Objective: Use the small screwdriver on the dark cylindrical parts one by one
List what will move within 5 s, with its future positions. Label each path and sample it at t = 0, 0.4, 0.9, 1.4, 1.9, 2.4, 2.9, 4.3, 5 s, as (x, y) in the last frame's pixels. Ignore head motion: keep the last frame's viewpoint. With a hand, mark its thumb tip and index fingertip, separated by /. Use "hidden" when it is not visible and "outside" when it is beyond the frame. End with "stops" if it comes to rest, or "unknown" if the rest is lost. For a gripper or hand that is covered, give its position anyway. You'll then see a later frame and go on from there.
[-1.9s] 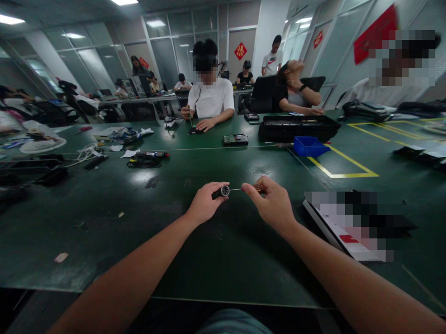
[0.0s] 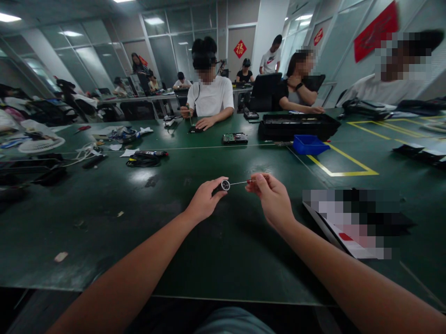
right hand: (257, 174)/(251, 177) (264, 172)/(259, 178) (258, 174)/(253, 178) (250, 180)/(250, 183) (253, 179)/(252, 178) (254, 178)/(250, 182) (257, 175)/(253, 177) (250, 181)/(246, 184) (257, 173)/(252, 177)

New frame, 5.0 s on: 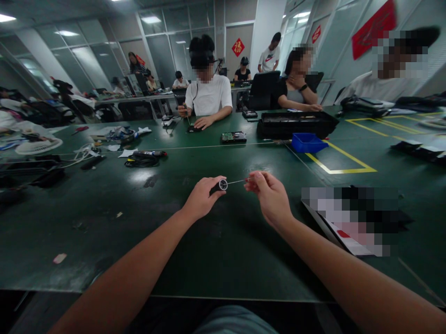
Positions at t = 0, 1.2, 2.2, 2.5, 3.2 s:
dark cylindrical part with silver rim: (220, 186) (223, 191) (221, 187) (209, 175) (231, 193)
left hand: (224, 191)/(226, 179) (226, 197)/(230, 185) (224, 193)/(225, 183) (215, 176)/(215, 171) (235, 198)/(235, 197)

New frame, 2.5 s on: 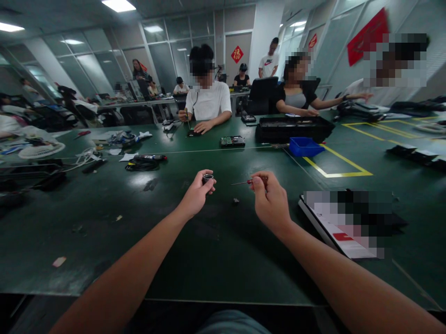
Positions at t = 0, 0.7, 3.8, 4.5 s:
dark cylindrical part with silver rim: (208, 179) (230, 197) hidden hidden
left hand: (213, 180)/(213, 175) (234, 201)/(234, 200) unknown

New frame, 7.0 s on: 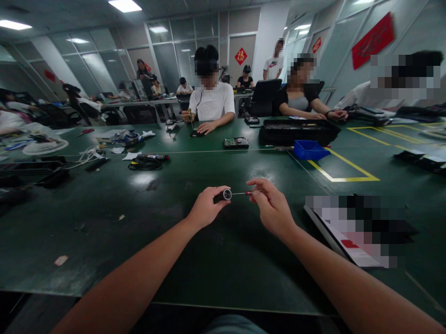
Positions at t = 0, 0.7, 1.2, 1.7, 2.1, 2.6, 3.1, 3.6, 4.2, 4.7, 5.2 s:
small red-handled screwdriver: (248, 193) (248, 187) (251, 187) (248, 189) (246, 193) (247, 193) (247, 192) (251, 189) (252, 184) (257, 181) (257, 181)
dark cylindrical part with silver rim: (224, 195) (224, 194) (225, 194) (224, 195) (225, 195) (224, 195) (224, 195) (224, 195) (215, 185) (231, 197) (207, 186)
left hand: (228, 201)/(231, 189) (228, 200)/(231, 187) (230, 200)/(231, 187) (229, 200)/(232, 188) (230, 201)/(231, 188) (229, 201)/(231, 188) (229, 201)/(231, 188) (228, 199)/(231, 188) (222, 187)/(221, 180) (234, 200)/(237, 197) (213, 180)/(215, 184)
right hand: (254, 190)/(246, 185) (258, 180)/(253, 182) (262, 177)/(256, 182) (251, 182)/(252, 190) (246, 188)/(254, 197) (251, 187)/(244, 189) (252, 186)/(249, 184) (264, 177)/(258, 183) (263, 178)/(257, 178) (269, 178)/(262, 177) (268, 179)/(261, 177)

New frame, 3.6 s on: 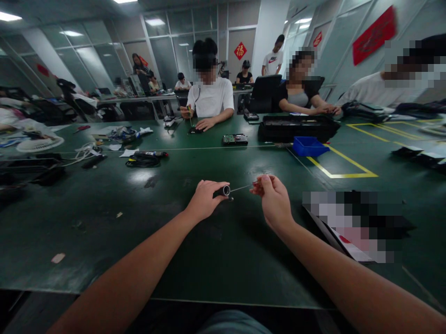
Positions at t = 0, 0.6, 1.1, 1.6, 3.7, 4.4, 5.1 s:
small red-handled screwdriver: (250, 186) (251, 180) (256, 177) (256, 177) (248, 184) (250, 200) (253, 186)
dark cylindrical part with silver rim: (222, 191) (213, 181) (229, 194) (206, 182) hidden hidden hidden
dark cylindrical part with silver rim: hidden hidden hidden hidden hidden (217, 180) (228, 192)
left hand: (227, 195)/(230, 184) (221, 183)/(220, 176) (233, 196)/(235, 193) (212, 177)/(213, 180) unknown
right hand: (263, 173)/(257, 180) (262, 174)/(255, 174) (268, 173)/(261, 173) (267, 175)/(260, 173) (257, 178)/(251, 179) (243, 187)/(250, 196) (262, 175)/(257, 178)

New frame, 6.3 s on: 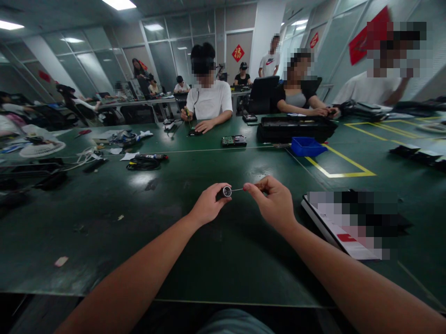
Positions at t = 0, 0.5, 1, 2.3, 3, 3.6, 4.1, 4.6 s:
small red-handled screwdriver: (246, 188) (246, 189) (248, 189) (250, 185) (247, 186) (250, 185) (251, 186) (255, 181)
dark cylindrical part with silver rim: (225, 192) (225, 192) (225, 193) (224, 191) (223, 191) (223, 193) (218, 186) (223, 187)
small round metal insert: hidden hidden hidden hidden hidden (230, 193) (239, 198) (239, 198)
left hand: (230, 198)/(232, 187) (230, 198)/(232, 188) (230, 198)/(232, 187) (230, 196)/(232, 186) (230, 197)/(230, 185) (230, 198)/(230, 186) (226, 190)/(223, 178) (232, 188)/(230, 187)
right hand: (245, 185)/(255, 193) (251, 183)/(246, 186) (254, 180)/(247, 180) (258, 176)/(252, 180) (254, 179)/(250, 181) (257, 178)/(252, 181) (257, 178)/(253, 181) (265, 177)/(259, 177)

